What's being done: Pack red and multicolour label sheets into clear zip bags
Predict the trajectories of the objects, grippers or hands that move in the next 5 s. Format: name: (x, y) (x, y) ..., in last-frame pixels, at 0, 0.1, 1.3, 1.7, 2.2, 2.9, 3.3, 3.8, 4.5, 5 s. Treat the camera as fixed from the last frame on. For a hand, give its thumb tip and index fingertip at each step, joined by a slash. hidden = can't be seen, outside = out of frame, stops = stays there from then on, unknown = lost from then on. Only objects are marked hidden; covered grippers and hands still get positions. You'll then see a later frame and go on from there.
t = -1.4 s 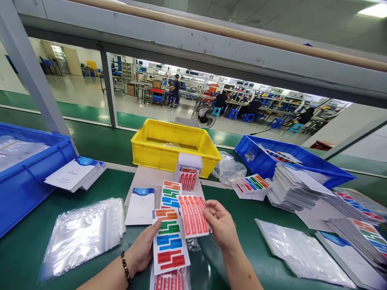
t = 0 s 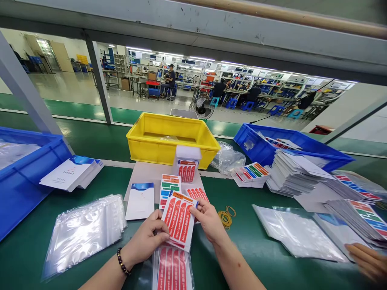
red label sheet: (178, 221) (173, 227) (171, 263) (170, 266) (168, 270) (172, 267) stops
multicolour label sheet: (184, 200) (178, 203) (173, 234) (172, 237) (171, 241) (172, 239) hidden hidden hidden hidden
clear zip bag: (173, 267) (173, 267) (173, 259) (172, 262) (170, 265) (173, 267) stops
clear zip bag: hidden hidden hidden hidden hidden hidden (89, 228) (87, 238) (158, 245) (164, 240)
left hand: (172, 234)/(171, 239) (171, 231)/(169, 237) (170, 225)/(164, 228) (171, 226)/(164, 231) (173, 230)/(167, 236) (152, 216)/(157, 215) (101, 224)/(95, 237) (115, 232)/(108, 247) (169, 219)/(163, 231) (165, 222)/(157, 232)
right hand: (189, 206)/(190, 205) (184, 210)/(184, 203) (179, 227)/(181, 228) (178, 228)/(180, 232) (175, 230)/(177, 236) (180, 218)/(177, 216) outside/(145, 248) (161, 240)/(154, 234) (167, 227)/(165, 231) (169, 227)/(167, 225)

